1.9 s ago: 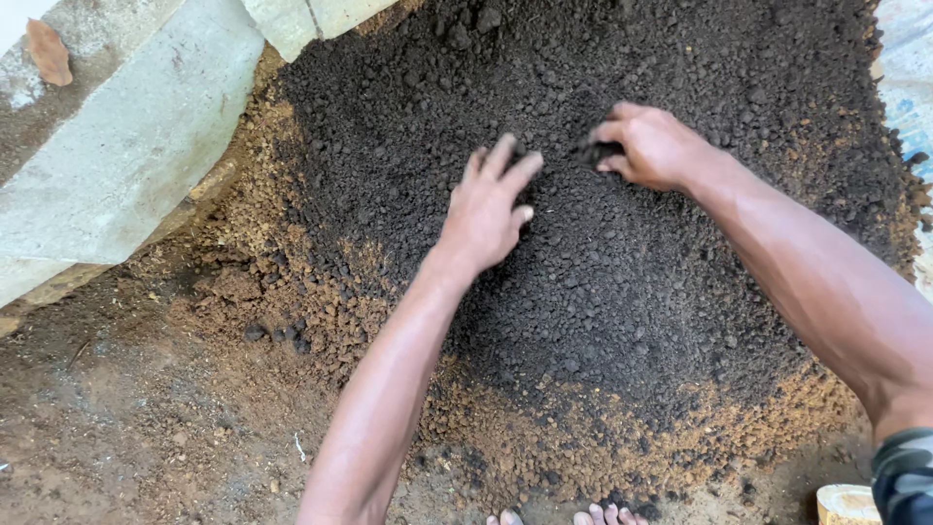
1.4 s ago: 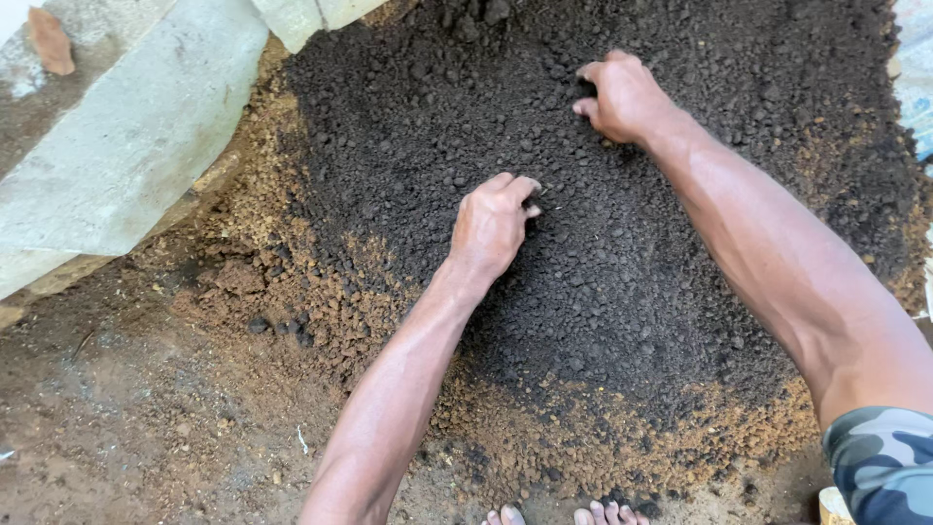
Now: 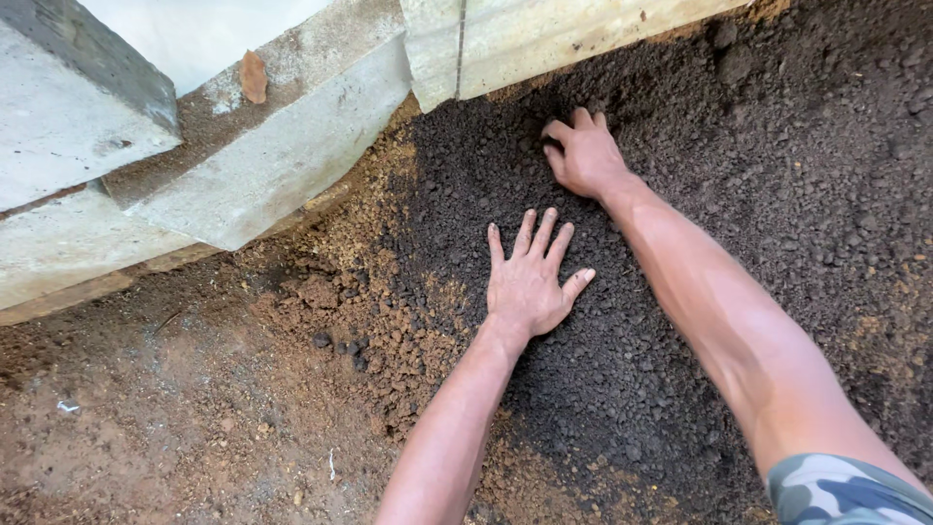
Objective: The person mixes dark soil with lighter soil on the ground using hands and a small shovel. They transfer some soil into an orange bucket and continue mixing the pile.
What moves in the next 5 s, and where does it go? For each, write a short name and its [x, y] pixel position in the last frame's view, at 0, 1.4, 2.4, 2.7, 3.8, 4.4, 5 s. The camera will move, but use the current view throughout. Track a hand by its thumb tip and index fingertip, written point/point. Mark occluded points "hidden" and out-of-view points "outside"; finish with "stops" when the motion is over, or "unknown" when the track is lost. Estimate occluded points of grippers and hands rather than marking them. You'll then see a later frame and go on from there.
left hand: [591, 272]/[565, 222] [532, 177]/[546, 166] [573, 224]/[564, 214] [613, 272]/[606, 260] [705, 406]/[709, 364] [743, 372]/[718, 352] [719, 390]/[738, 332]
right hand: [554, 152]/[550, 137] [635, 245]/[606, 227] [634, 195]/[635, 203] [675, 216]/[657, 202] [825, 269]/[844, 247] outside outside

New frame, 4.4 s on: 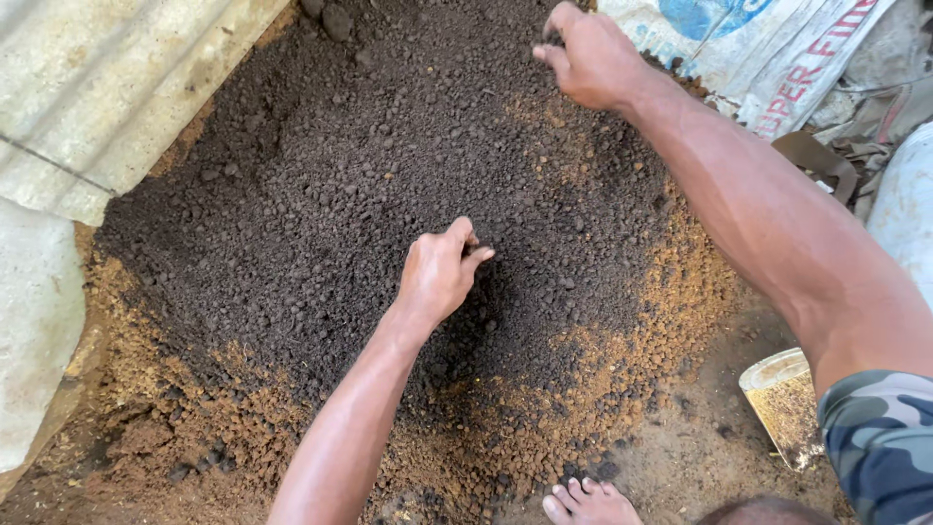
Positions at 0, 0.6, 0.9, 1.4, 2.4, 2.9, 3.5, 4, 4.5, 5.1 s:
left hand: [487, 249]/[466, 248] [489, 272]/[475, 221] [482, 268]/[466, 220] unknown
right hand: [541, 48]/[556, 36] [590, 66]/[583, 60] [538, 165]/[545, 117] [538, 247]/[522, 194] [364, 116]/[349, 59] [290, 10]/outside [299, 23]/outside outside outside [369, 25]/[345, 8]

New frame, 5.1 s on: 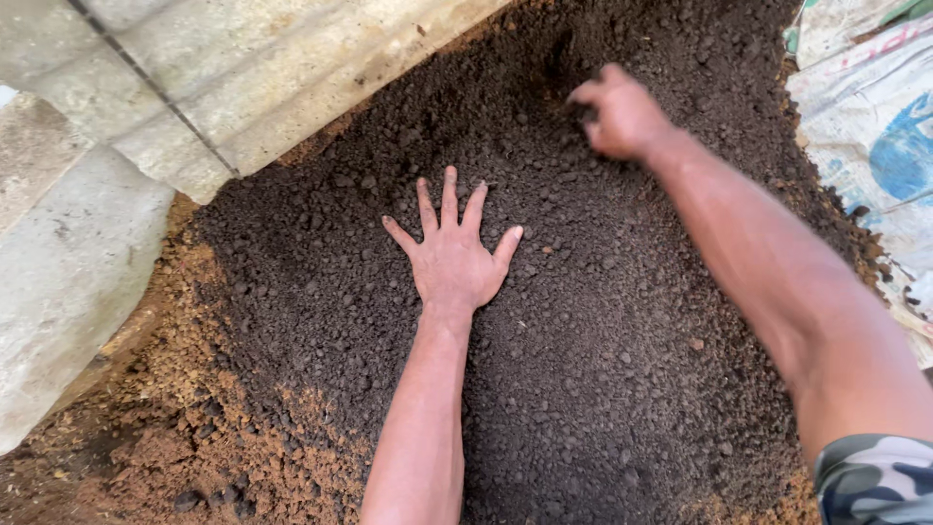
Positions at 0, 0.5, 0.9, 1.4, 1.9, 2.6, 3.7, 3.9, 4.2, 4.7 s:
left hand: [517, 230]/[480, 186] [517, 233]/[479, 187] [518, 236]/[481, 191] [515, 234]/[477, 187] [511, 236]/[473, 190] [559, 333]/[515, 274] outside outside outside outside
right hand: [591, 123]/[572, 98] [738, 13]/[730, 24] [589, 107]/[594, 77] [712, 69]/[718, 83] [696, 208]/[699, 212] [877, 220]/[862, 232] outside/[757, 512] outside outside outside

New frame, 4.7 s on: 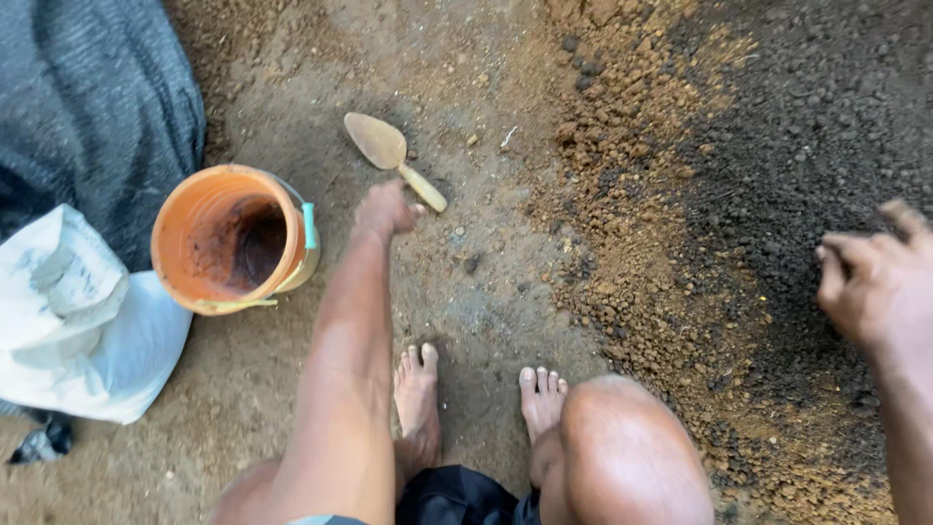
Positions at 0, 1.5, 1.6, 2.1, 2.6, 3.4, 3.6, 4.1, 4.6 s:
small hand trowel with wooden handle: [394, 157] [587, 276] [549, 250] [37, 276] hidden hidden hidden [148, 301] [154, 232]
white plastic sack with red apple logo: [80, 328] [80, 328] [80, 328] outside outside outside outside outside outside
left hand: [422, 211]/[401, 189] [59, 315]/[38, 288] [8, 351]/[4, 343] outside outside outside/[64, 458] outside/[42, 468] outside outside
right hand: [829, 251]/[834, 243] [646, 324]/[654, 307] [622, 285]/[628, 277] [97, 280]/[65, 262] [4, 358]/outside [107, 415]/[96, 406] [88, 415]/[71, 406] [103, 328]/[118, 322] [194, 208]/[199, 206]

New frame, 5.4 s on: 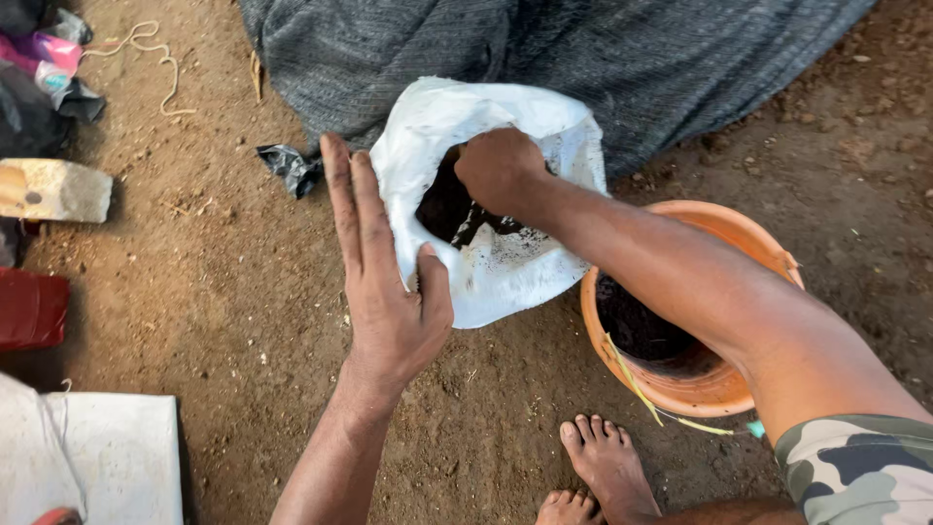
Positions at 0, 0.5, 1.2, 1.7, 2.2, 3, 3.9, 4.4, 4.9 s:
small hand trowel with wooden handle: hidden hidden hidden [625, 197] [713, 250] [820, 210] [818, 225] stops
white plastic sack with red apple logo: [488, 201] [473, 188] [464, 178] [492, 170] [456, 180] [354, 192] [455, 181] stops
left hand: [415, 240]/[350, 167] [363, 253]/[404, 249] [362, 231]/[326, 226] [574, 300]/[563, 167] [413, 188]/[393, 179] [225, 245]/[171, 203] [514, 182]/[503, 139] [614, 287]/[622, 273] [620, 339]/[619, 279]
right hand: [486, 175]/[490, 166] [466, 223]/[453, 187] [475, 224]/[464, 195] [631, 208]/[614, 203] [742, 277]/[716, 240] [823, 237]/[865, 213] [642, 275]/[626, 256] [657, 323]/[630, 292] [649, 229]/[665, 222]

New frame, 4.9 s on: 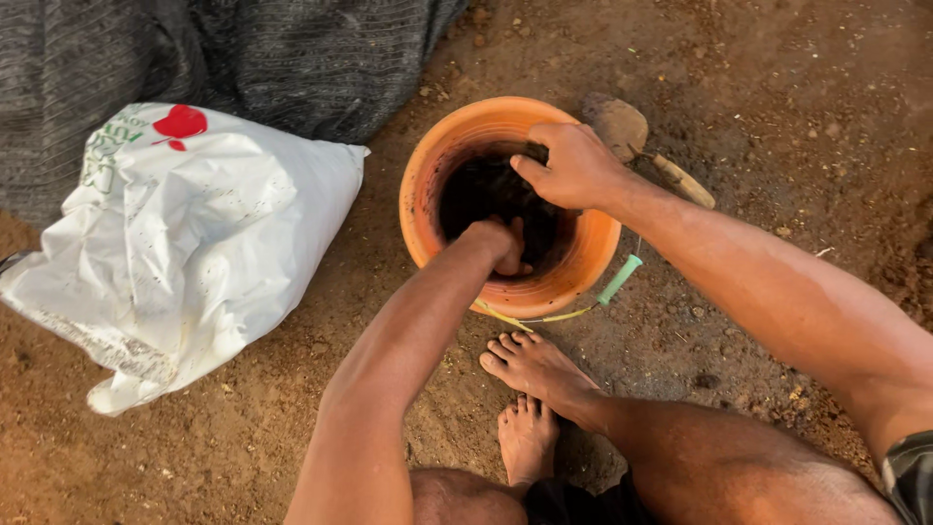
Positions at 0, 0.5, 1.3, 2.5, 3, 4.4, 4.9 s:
left hand: [532, 275]/[519, 210] [484, 235]/[493, 236] [497, 195]/[496, 147] [518, 180]/[508, 172] [504, 192]/[500, 188] [493, 207]/[500, 176] [511, 198]/[507, 173]
right hand: [520, 162]/[535, 146] [556, 184]/[535, 166] [539, 214]/[545, 201] [544, 189]/[547, 174] [545, 194]/[538, 179] [553, 203]/[523, 194] [525, 228]/[528, 214]

